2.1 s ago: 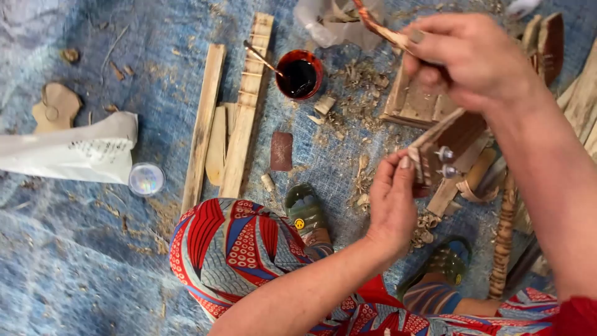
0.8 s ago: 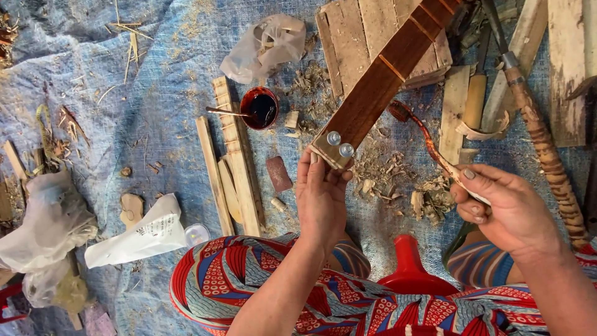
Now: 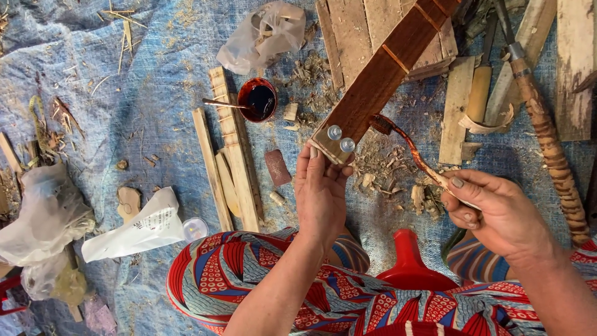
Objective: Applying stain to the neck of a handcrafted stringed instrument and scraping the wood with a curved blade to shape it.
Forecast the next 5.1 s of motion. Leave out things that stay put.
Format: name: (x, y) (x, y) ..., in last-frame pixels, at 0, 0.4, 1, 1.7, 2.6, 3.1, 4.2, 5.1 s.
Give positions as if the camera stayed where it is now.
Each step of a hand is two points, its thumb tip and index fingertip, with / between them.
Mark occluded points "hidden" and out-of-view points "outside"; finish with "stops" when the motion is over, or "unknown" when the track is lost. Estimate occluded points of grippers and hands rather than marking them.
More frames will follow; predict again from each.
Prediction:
wooden stringed instrument: (401, 52) (402, 52) (402, 53) (394, 51) (388, 62) (387, 62) (379, 62) (382, 60)
stained toothbrush: (420, 161) (450, 136) (441, 123) (459, 139) (397, 187) (392, 186) (387, 188) (407, 199)
left hand: (314, 155)/(317, 137) (314, 154)/(319, 137) (315, 154)/(322, 140) (316, 152)/(324, 140) (325, 154)/(331, 140) (322, 155)/(332, 142) (319, 154)/(329, 141) (319, 154)/(328, 138)
right hand: (459, 187)/(443, 177) (481, 165)/(475, 164) (465, 153)/(460, 146) (499, 169)/(480, 158) (418, 226)/(427, 199) (412, 223)/(418, 198) (405, 232)/(413, 207) (424, 245)/(436, 217)

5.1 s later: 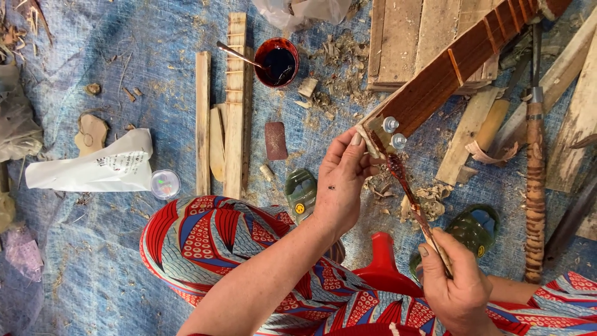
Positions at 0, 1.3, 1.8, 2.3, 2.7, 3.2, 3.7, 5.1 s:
stained toothbrush: (416, 209) (420, 211) (423, 213) (436, 214) (439, 209) (441, 204) (442, 202) (410, 191)
left hand: (357, 140)/(367, 127) (369, 170)/(360, 113) (387, 172)/(371, 125) stops
right hand: (423, 257)/(441, 233) (428, 255)/(444, 231) (431, 255)/(448, 233) (444, 254)/(460, 234) (449, 248)/(463, 226) (458, 239)/(469, 220) (459, 239)/(470, 220) (420, 237)/(430, 214)

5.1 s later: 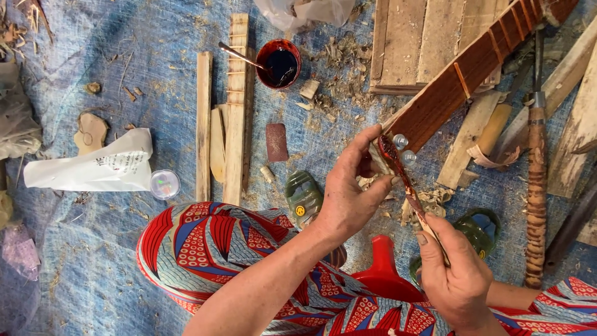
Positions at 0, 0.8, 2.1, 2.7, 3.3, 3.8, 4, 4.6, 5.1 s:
wooden stringed instrument: (466, 75) (463, 77) (465, 79) (469, 81) (476, 80) (486, 83) (488, 84) (469, 85) (471, 86)
stained toothbrush: (412, 195) (411, 200) (411, 209) (433, 226) (465, 217) (537, 138) (523, 105) (508, 82) (513, 80)
left hand: (387, 177)/(376, 128) (387, 178)/(377, 129) (385, 180)/(376, 133) (387, 182)/(377, 134) (391, 183)/(376, 133) (393, 194)/(370, 140) (385, 196)/(365, 141) (360, 153)/(384, 165) (374, 152)/(390, 156)
right hand: (422, 241)/(432, 218) (419, 250)/(431, 225) (411, 265)/(426, 236) (446, 267)/(458, 248) (471, 250)/(495, 230) (495, 144)/(494, 140) (489, 110)/(479, 112) (477, 92)/(473, 87) (484, 93)/(503, 81)

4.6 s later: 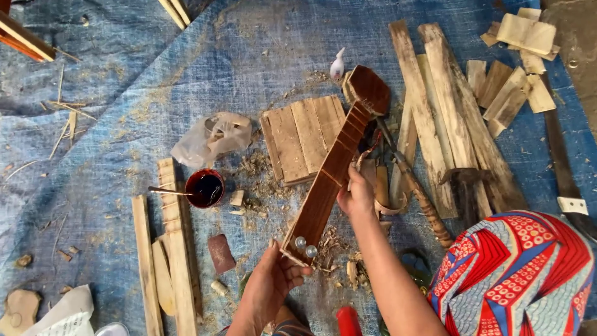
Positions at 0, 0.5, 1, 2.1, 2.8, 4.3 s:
wooden stringed instrument: (336, 166) (337, 167) (339, 170) (311, 164) (321, 174) (330, 199)
stained toothbrush: (365, 154) (365, 153) (367, 152) (332, 150) (368, 157) (386, 320)
left hand: (274, 240)/(299, 243) (284, 237)/(301, 233) (289, 237)/(304, 230) (318, 286)/(325, 259) (323, 268)/(336, 258) (319, 260)/(344, 267)
right hand: (350, 166)/(347, 163) (352, 166)/(362, 154) (354, 167)/(354, 163) (327, 177)/(332, 165) (362, 183)/(365, 175) outside/(404, 323)

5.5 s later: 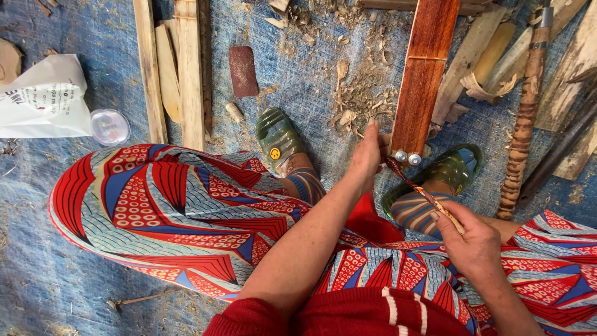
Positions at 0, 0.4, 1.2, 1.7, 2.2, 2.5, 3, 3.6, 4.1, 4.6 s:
wooden stringed instrument: (428, 47) (429, 46) (434, 42) (435, 43) (436, 43) (435, 44) (434, 44) (432, 44) (436, 44) (440, 42)
stained toothbrush: (424, 194) (425, 195) (431, 196) (447, 203) (443, 204) (448, 204) (449, 205) (440, 203) (432, 202) (422, 195)
left hand: (369, 120)/(395, 142) (369, 120)/(393, 142) (387, 119)/(400, 145) (395, 119)/(418, 138) (395, 122)/(414, 134) (395, 123)/(410, 130) (394, 122)/(412, 134) (390, 122)/(406, 133) (397, 121)/(416, 141) (399, 126)/(417, 139)
right hand: (439, 218)/(440, 203) (442, 221)/(444, 205) (451, 226)/(449, 211) (469, 231)/(469, 217) (461, 233)/(469, 213) (467, 236)/(473, 217) (466, 238)/(468, 222) (457, 232)/(456, 217) (444, 232)/(449, 215) (433, 229)/(435, 204)

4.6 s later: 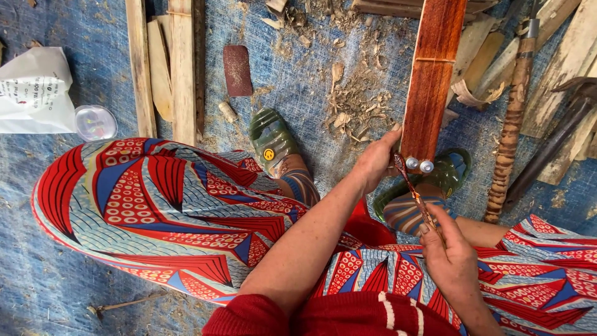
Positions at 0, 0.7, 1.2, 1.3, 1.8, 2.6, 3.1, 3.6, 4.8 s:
wooden stringed instrument: (436, 49) (439, 48) (437, 47) (436, 48) (446, 21) outside outside (438, 11) (437, 13)
stained toothbrush: (417, 198) (421, 201) (426, 212) (427, 210) (440, 205) (467, 175) (442, 186) (443, 189) (448, 183)
left hand: (395, 129)/(412, 143) (397, 130)/(413, 142) (396, 130)/(413, 142) (397, 129)/(411, 140) (404, 127)/(415, 127) (409, 100)/(443, 110) (398, 93)/(428, 106) (402, 96)/(417, 101) (398, 95)/(428, 108)
right hand: (427, 231)/(429, 206) (430, 234)/(433, 208) (436, 245)/(440, 221) (437, 243)/(440, 219) (451, 239)/(455, 211) (466, 214)/(483, 191) (448, 225)/(455, 201) (455, 220)/(461, 197) (464, 211)/(468, 193)

